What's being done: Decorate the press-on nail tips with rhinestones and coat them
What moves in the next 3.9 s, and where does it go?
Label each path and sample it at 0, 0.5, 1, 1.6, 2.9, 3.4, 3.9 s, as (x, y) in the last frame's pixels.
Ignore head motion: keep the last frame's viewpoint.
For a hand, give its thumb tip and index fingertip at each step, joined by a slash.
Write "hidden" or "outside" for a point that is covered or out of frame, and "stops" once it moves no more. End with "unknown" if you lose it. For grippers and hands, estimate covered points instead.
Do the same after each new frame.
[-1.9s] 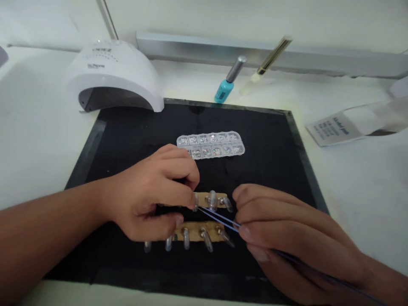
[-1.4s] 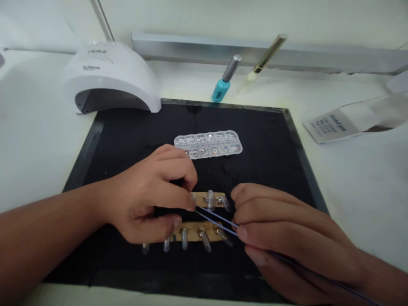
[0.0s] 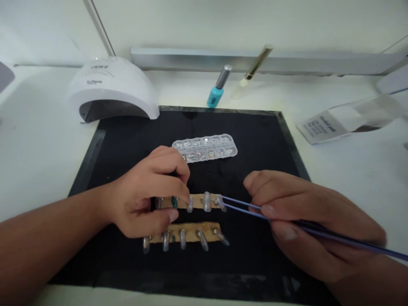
blue tweezers: (305, 227) hidden (313, 128) (254, 115) (248, 145) (236, 160) (237, 157)
clear rhinestone compartment box: (205, 149) (205, 149) (204, 140) (205, 139) (200, 145) (197, 148) (197, 148)
left hand: (173, 208)/(190, 206) (150, 149)/(149, 131) (179, 141)/(182, 143) (185, 158)/(189, 153) (187, 147)/(186, 154) (188, 148)/(187, 158) (189, 148)/(187, 159)

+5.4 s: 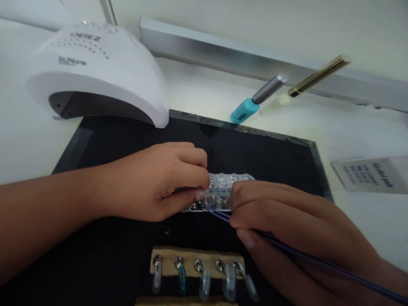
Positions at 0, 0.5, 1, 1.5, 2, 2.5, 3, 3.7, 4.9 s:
blue tweezers: (300, 252) (293, 263) (282, 276) (294, 270) (291, 280) (293, 274) (295, 274) (293, 269) (295, 270)
right hand: (242, 224)/(240, 244) (242, 232)/(236, 248) (243, 244)/(247, 279) (237, 225)/(224, 242) (241, 233)/(227, 251) (241, 228)/(228, 247) (241, 228)/(228, 247) (240, 229)/(241, 254) (241, 227)/(230, 247)

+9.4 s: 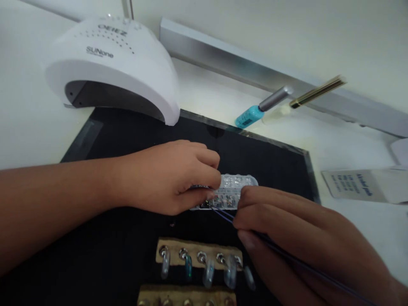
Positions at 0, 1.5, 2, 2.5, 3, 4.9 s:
blue tweezers: (296, 261) (317, 248) (310, 256) (312, 254) (302, 263) hidden
left hand: (213, 191)/(203, 197) (207, 191)/(206, 195) (209, 190)/(208, 197) (211, 190)/(205, 197) (209, 189)/(205, 197) (204, 197)/(210, 196)
right hand: (246, 225)/(236, 241) (237, 207)/(242, 238) (246, 215)/(237, 237) (241, 216)/(235, 232) (240, 219)/(233, 239) unknown

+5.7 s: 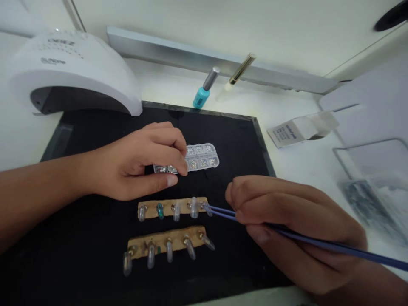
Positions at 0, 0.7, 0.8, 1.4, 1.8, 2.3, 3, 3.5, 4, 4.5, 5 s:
blue tweezers: (303, 238) (280, 216) (283, 179) (267, 158) (243, 167) (234, 185) (236, 191) (237, 192) (238, 192) (244, 188) hidden
left hand: (176, 174)/(186, 178) (167, 171)/(170, 182) (157, 166)/(163, 175) (137, 211)/(147, 199) (136, 211)/(144, 208) (133, 212)/(139, 211) (135, 212)/(139, 210) (134, 212)/(138, 211) (135, 212)/(138, 212) (133, 212)/(138, 211) (129, 209)/(131, 207)
right hand: (245, 219)/(239, 232) (242, 209)/(241, 219) (260, 174)/(250, 171) (238, 161)/(232, 157) (213, 174)/(207, 174) (200, 191)/(197, 197) (200, 197)/(196, 200) (201, 198)/(196, 201) (201, 198)/(197, 203) (212, 194)/(207, 200) unknown

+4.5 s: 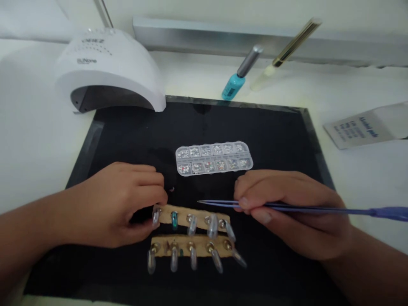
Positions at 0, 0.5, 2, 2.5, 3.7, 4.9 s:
blue tweezers: (300, 209) hidden (346, 282) (340, 278) (347, 278) hidden
tan nail tip holder strip with one teal tip: (192, 218) (189, 214) (193, 204) (193, 204) (194, 204) (198, 211)
left hand: (156, 212)/(160, 212) (152, 209)/(154, 207) (160, 203)/(161, 203) (159, 204)/(160, 203) (159, 204)/(160, 204) (199, 153)/(201, 156)

